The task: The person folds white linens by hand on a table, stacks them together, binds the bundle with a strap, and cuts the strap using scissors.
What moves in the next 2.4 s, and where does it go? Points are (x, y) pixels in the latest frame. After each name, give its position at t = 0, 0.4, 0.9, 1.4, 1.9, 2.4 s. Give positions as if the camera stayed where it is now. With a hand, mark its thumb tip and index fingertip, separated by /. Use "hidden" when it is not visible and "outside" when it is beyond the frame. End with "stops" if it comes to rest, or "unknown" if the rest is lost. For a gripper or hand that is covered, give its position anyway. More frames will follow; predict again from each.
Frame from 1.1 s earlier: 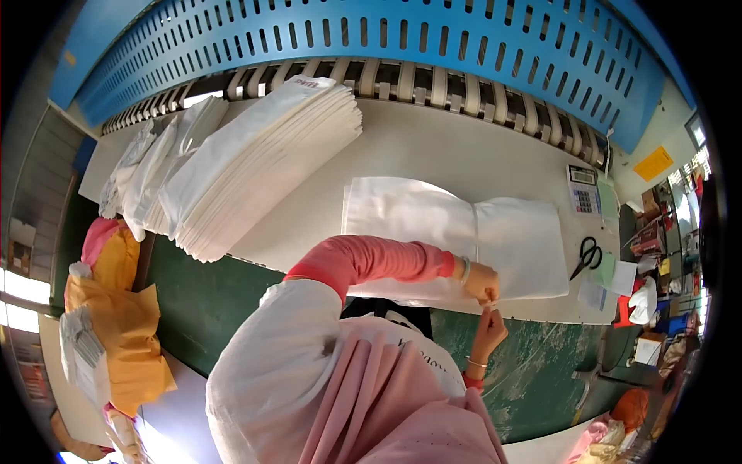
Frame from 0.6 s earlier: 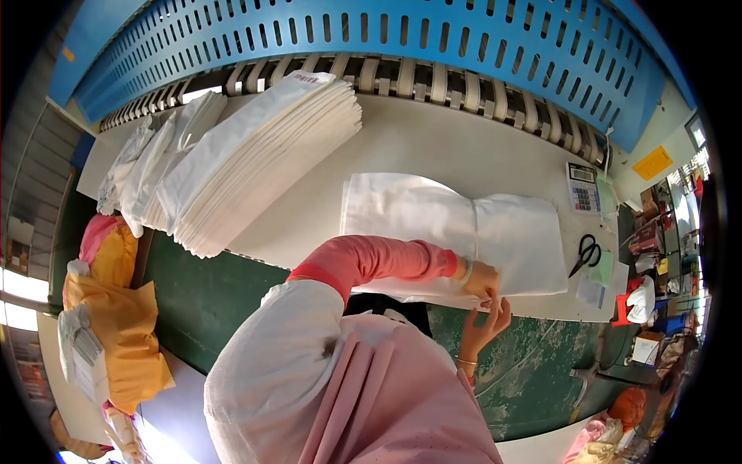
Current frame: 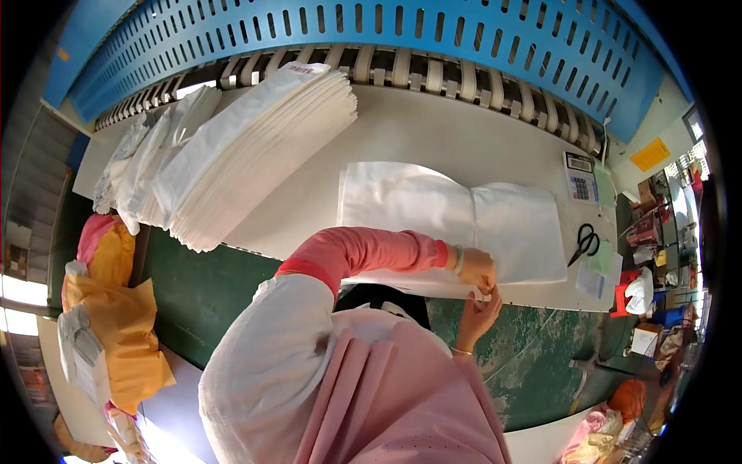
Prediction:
left hand: (484, 291)/(487, 292) (490, 274)/(487, 274) (478, 290)/(474, 284) (469, 284)/(465, 280) (470, 322)/(477, 302) (490, 331)/(485, 347)
right hand: (476, 290)/(492, 285) (479, 288)/(485, 286) (485, 291)/(478, 284) (498, 291)/(496, 291) (583, 292)/(588, 278) (598, 250)/(595, 244)

